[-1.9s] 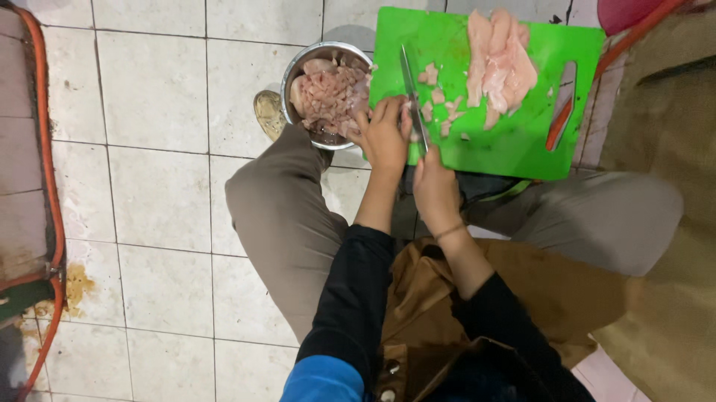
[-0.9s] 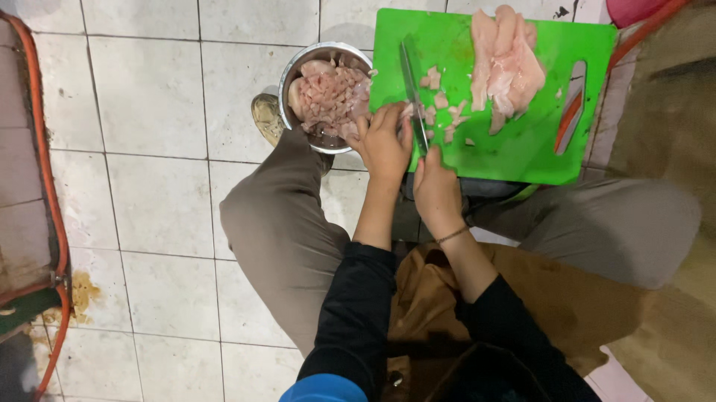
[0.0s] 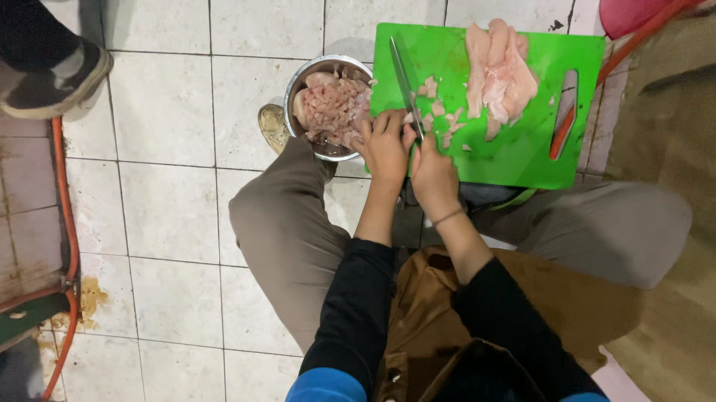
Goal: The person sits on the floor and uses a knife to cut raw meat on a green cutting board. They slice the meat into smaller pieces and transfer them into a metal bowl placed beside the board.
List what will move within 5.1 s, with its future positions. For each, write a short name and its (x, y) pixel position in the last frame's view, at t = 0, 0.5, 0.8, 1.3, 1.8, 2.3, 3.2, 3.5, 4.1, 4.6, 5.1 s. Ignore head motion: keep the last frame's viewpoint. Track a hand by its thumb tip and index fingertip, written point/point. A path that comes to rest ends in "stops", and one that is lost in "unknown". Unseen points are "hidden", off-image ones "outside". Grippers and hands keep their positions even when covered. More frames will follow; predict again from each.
kitchen knife: (408, 98) (425, 109) (412, 128) (410, 132) (402, 106) (409, 114) (407, 99) (417, 120) (417, 132) (401, 113) (418, 124)
bunch of thin raw meat strips: (407, 121) (403, 124) (396, 131) (397, 131) (401, 134) (405, 135) (405, 138) (408, 134) (401, 135) (403, 131) hidden
left hand: (407, 128)/(404, 114) (406, 126)/(399, 106) (401, 126)/(394, 113) (404, 135)/(395, 124) (399, 130)/(394, 119) (406, 133)/(401, 122) (412, 147)/(403, 122) (410, 132)/(406, 119) (410, 139)/(398, 117) (401, 137)/(398, 127) (388, 113)/(386, 106)
right hand: (420, 147)/(425, 139) (429, 162)/(438, 153) (424, 177)/(432, 167) (427, 176)/(432, 168) (414, 147)/(421, 143) (422, 156)/(426, 140) (419, 143)/(425, 131) (431, 164)/(436, 151) (432, 179)/(439, 166) (419, 156)/(423, 144) (433, 170)/(437, 158)

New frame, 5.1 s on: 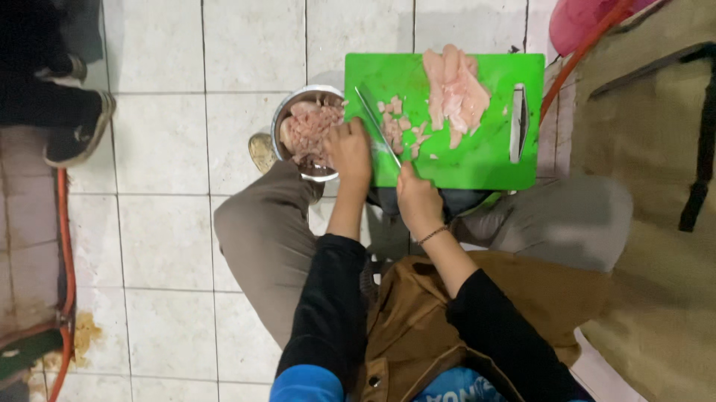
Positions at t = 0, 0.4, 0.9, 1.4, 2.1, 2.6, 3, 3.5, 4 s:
kitchen knife: (384, 137) (435, 103) (517, 90) (564, 78) (616, 85) (595, 92) (469, 111) (396, 142) (398, 137)
long slice of raw meat: (434, 89) (434, 89) (434, 89) (434, 89) (428, 81) (398, 88) (387, 125) stops
left hand: (359, 131)/(356, 125) (399, 108)/(378, 85) (375, 123)/(376, 116) (365, 98)/(363, 78) (439, 95)/(430, 99) (410, 90)/(398, 99) (403, 158)/(387, 167) (385, 112)/(383, 102) (387, 112)/(384, 103)
right hand: (400, 178)/(404, 167) (433, 155)/(437, 154) (499, 144)/(491, 150) (532, 137)/(525, 137) (572, 146)/(560, 146) (559, 150)/(545, 152) (469, 159)/(469, 158) (398, 189)/(403, 187) (396, 186)/(402, 185)

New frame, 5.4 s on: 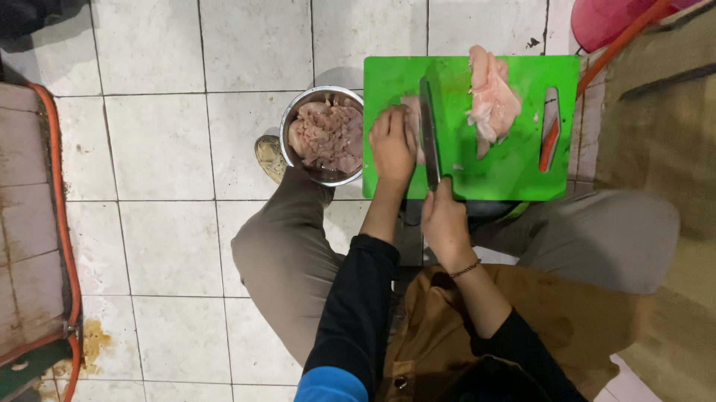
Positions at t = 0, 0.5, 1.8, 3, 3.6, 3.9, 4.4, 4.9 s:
kitchen knife: (431, 143) (421, 137) (416, 138) (521, 149) (484, 159) (435, 164) (416, 121) (433, 148)
long slice of raw meat: (413, 128) (417, 121) (419, 120) (419, 103) (397, 138) (410, 140) stops
left hand: (406, 122)/(407, 110) (412, 115)/(408, 107) (406, 115)/(404, 107) (408, 114)/(403, 114) (378, 147)/(385, 128) (407, 147)/(404, 128) (408, 137)/(406, 127) (408, 138)/(399, 122)
right hand: (432, 193)/(439, 188) (423, 186)/(426, 185) (420, 189)/(428, 180) (507, 204)/(510, 202) (481, 205)/(484, 209) (441, 213)/(447, 209) (426, 169)/(429, 169) (440, 199)/(444, 192)

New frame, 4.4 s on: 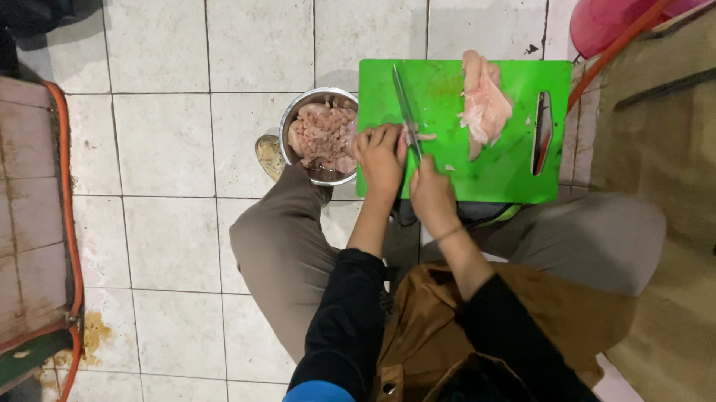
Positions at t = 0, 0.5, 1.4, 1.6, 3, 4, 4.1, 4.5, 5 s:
kitchen knife: (409, 122) (424, 148) (442, 125) (434, 136) (409, 143) (394, 145) (392, 139) (389, 127) (385, 142)
long slice of raw meat: (401, 136) (402, 138) (402, 137) (400, 139) (393, 140) (384, 145) (384, 144) (385, 143) (378, 148)
left hand: (402, 137)/(400, 127) (401, 138)/(393, 123) (413, 140)/(418, 133) (390, 128)/(393, 115) (385, 138)/(379, 129) (379, 140)/(377, 135) (382, 141)/(380, 138) (383, 141)/(383, 137) (375, 144)/(372, 140)
right hand: (418, 169)/(421, 169) (431, 199)/(435, 192) (443, 173)/(448, 168) (436, 187)/(442, 181) (418, 192)/(423, 182) (405, 193)/(411, 185) (402, 186)/(406, 180) (399, 174)/(404, 171) (395, 187)/(400, 181)

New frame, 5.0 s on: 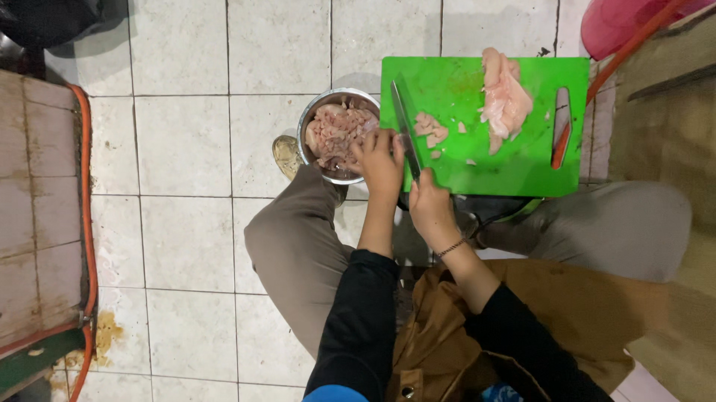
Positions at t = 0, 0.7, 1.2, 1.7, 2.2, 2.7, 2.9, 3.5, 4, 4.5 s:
kitchen knife: (407, 137) (422, 124) (427, 139) (426, 157) (443, 117) (445, 135) (436, 141) (425, 161) stops
long slice of raw meat: (398, 144) (399, 149) (393, 144) (408, 152) stops
left hand: (395, 140)/(393, 136) (393, 136)/(393, 133) (402, 155)/(388, 136) (410, 160)/(405, 142) (408, 159)/(410, 147) (405, 140)/(406, 131) (394, 140)/(401, 131) (411, 157)/(408, 145) (405, 159)/(409, 145) (406, 156)/(407, 146)
right hand: (416, 181)/(421, 176) (428, 172)/(433, 162) (430, 192)/(435, 183) (439, 203)/(444, 199) (448, 165)/(454, 155) (448, 182)/(455, 175) (443, 188)/(448, 184) (435, 204)/(441, 198) (433, 206)/(439, 200) (428, 207)/(433, 203)

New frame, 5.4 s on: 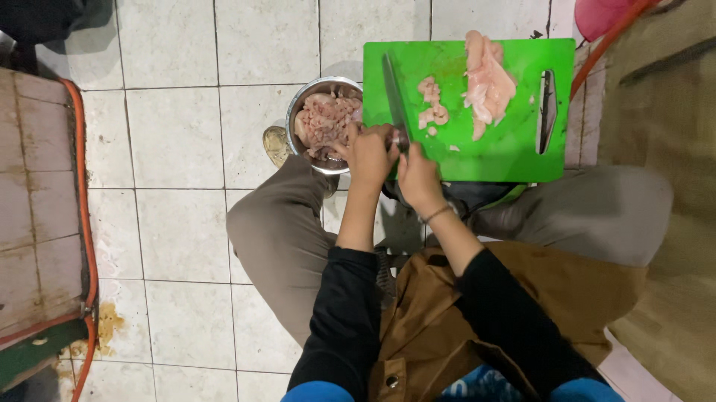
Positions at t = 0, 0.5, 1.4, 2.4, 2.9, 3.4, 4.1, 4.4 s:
kitchen knife: (398, 112) (426, 115) (429, 132) (428, 144) (432, 138) (412, 147) (399, 124) (399, 139)
long slice of raw meat: (397, 138) (407, 126) (404, 129) (380, 138) stops
left hand: (392, 147)/(393, 137) (400, 132)/(410, 125) (412, 139)/(408, 133) (377, 142)/(376, 134) (385, 139)/(379, 135) (382, 138)/(384, 130) (390, 142)/(388, 130) (386, 147)/(381, 137)
right hand: (403, 159)/(409, 158) (432, 166)/(440, 163) (434, 182)/(442, 178) (430, 186)/(437, 185) (433, 182)/(440, 182) (420, 191)/(426, 187) (411, 167)/(417, 157) (413, 183)/(418, 175)

